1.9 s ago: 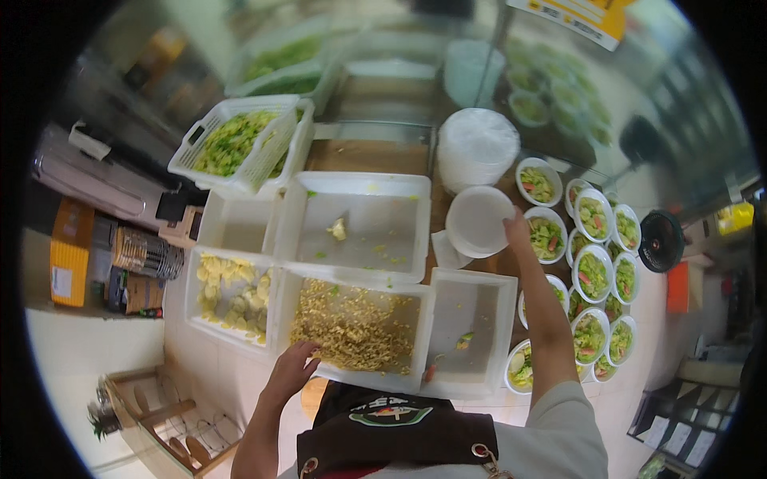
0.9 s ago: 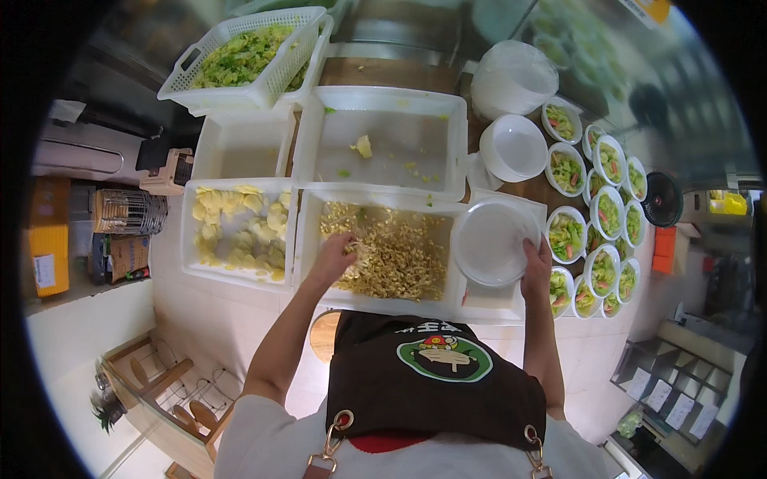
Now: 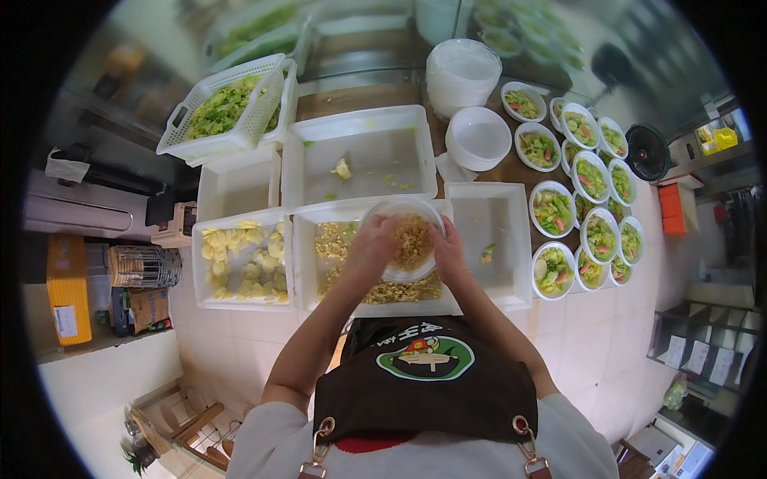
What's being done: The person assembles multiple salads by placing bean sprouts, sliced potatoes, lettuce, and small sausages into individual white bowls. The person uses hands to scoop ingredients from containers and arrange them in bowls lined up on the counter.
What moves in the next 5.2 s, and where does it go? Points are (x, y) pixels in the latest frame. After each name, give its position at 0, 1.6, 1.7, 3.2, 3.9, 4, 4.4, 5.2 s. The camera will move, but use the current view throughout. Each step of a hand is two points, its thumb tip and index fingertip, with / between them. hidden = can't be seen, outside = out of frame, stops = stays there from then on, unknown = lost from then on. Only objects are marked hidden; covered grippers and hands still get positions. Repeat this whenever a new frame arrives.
white bowl: (401, 239) (357, 249) (353, 251) (361, 238) (386, 239) (383, 234) (378, 230) (357, 196)
handful of bean sprouts: (410, 241) (360, 254) (358, 254) hidden hidden hidden hidden hidden
handful of potato slices: hidden (311, 240) (323, 238) (361, 238) (385, 237) (382, 233) (376, 229) (348, 216)
handful of chopped lettuce: hidden hidden hidden hidden hidden hidden (257, 102) (360, 183)
left hand: (398, 237)/(395, 224) (313, 247)/(310, 228) (326, 247)/(322, 226) (240, 164)/(239, 150) (227, 131)/(220, 118) (224, 127)/(222, 115) (256, 112)/(259, 99) (343, 199)/(361, 176)
right hand: (431, 226)/(428, 216) (379, 234)/(375, 226) (376, 234)/(372, 226) (388, 222)/(387, 214) (414, 237)/(417, 229) (410, 233)/(413, 226) (403, 227)/(408, 218) (393, 185)/(386, 180)

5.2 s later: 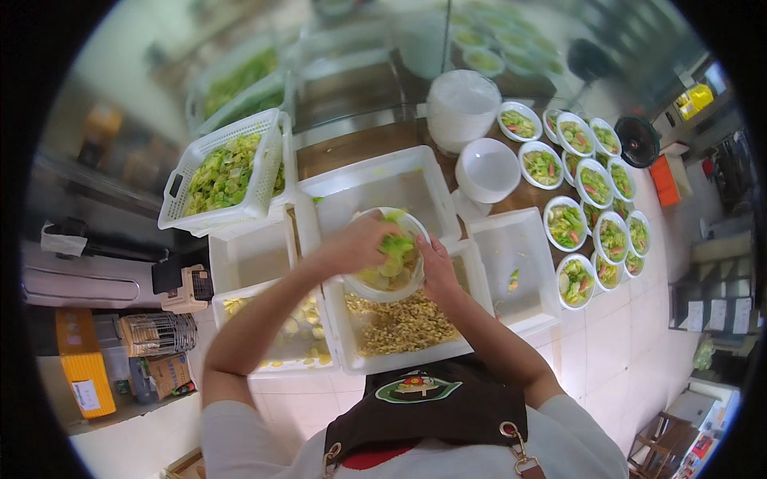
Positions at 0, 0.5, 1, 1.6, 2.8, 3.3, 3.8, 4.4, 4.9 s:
white bowl: (386, 254) (487, 262) (518, 268) (568, 292) (553, 285) (581, 286) (584, 316) (576, 310) (573, 335)
handful of chopped lettuce: (394, 245) (512, 261) (540, 261) (569, 295) (555, 286) (583, 291) (586, 319) (578, 310) (575, 335)
small bunch of lettuce leaves: hidden hidden hidden (315, 147) (536, 225) hidden hidden hidden hidden
small pink sausage: hidden hidden (504, 321) (504, 321) (504, 321) (504, 321) (535, 327) (566, 332) (558, 359)
left hand: (380, 265)/(393, 238) (498, 275)/(506, 262) (537, 284)/(546, 274) (320, 157)/(322, 162) (529, 223)/(526, 212) (417, 242)/(420, 229) (487, 319)/(483, 318) (586, 276)/(584, 269) (564, 215)/(569, 209)
right hand: (421, 237)/(411, 232) (523, 255)/(511, 247) (550, 265)/(540, 257) (593, 295)/(585, 285) (582, 282)/(574, 273) (609, 294)/(601, 286) (608, 324)/(602, 316) (599, 316)/(591, 308) (594, 342)/(587, 334)

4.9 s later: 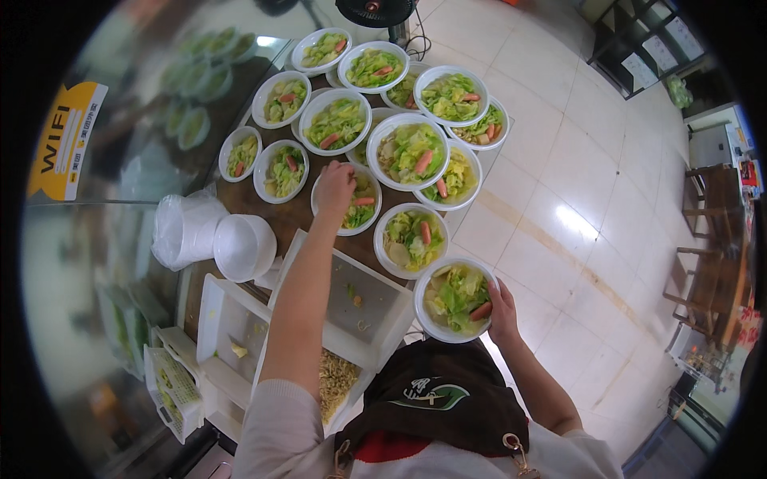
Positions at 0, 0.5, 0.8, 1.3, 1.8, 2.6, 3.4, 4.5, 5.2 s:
white bowl: (457, 299) (465, 299) (474, 299) (473, 298) (476, 297) (472, 293) (473, 294) (471, 293) (407, 271)
handful of chopped lettuce: (459, 297) (469, 297) (477, 297) (477, 296) (480, 295) (474, 291) (476, 292) (475, 289) (410, 270)
small pink sausage: (481, 311) (485, 314) (488, 316) (487, 315) (487, 315) (484, 313) (490, 311) (490, 310) (440, 279)
few pale lettuce pieces: hidden (396, 141) (401, 146) (394, 140) (386, 133) (381, 146) hidden (321, 112) (220, 261)
left hand: (348, 181)/(347, 169) (406, 144)/(398, 137) (408, 153)/(399, 142) (414, 150)/(416, 134) (396, 140)/(395, 132) (384, 149)/(392, 140) (386, 159)/(381, 158) (328, 111)/(325, 106) (203, 252)/(215, 246)
right hand: (491, 285)/(481, 277) (501, 287)/(491, 278) (510, 289)/(499, 280) (511, 289)/(499, 280) (513, 289)/(502, 279) (509, 286)/(497, 278) (510, 284)/(497, 279) (508, 284)/(496, 278) (443, 254)/(433, 244)

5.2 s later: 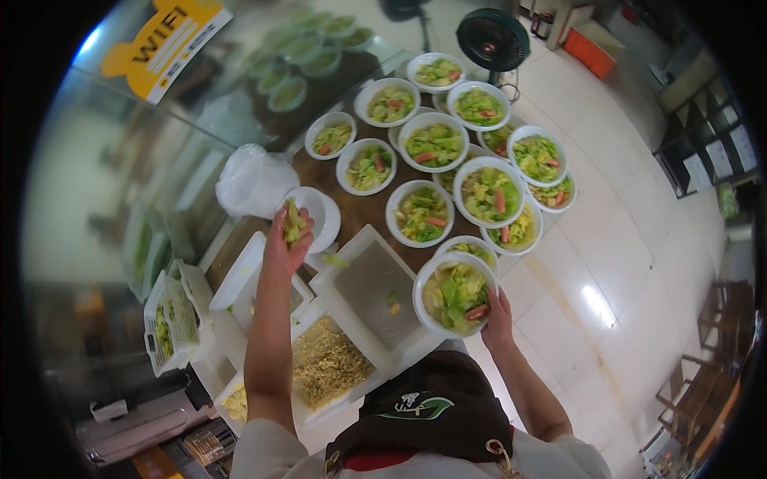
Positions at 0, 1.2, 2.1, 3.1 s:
white bowl: (455, 295) (449, 304) (546, 296) (466, 270)
handful of chopped lettuce: (458, 295) (449, 305) (547, 296) (470, 268)
small pink sausage: (477, 313) (468, 326) (556, 327) (489, 288)
few pale lettuce pieces: (292, 223) (287, 187) hidden hidden
left hand: (279, 208)/(293, 208) (287, 189)/(289, 175) (334, 287)/(331, 286) (430, 303)/(426, 284)
right hand: (492, 290)/(485, 279) (482, 307)/(477, 297) (573, 316)/(564, 306) (505, 262)/(496, 251)

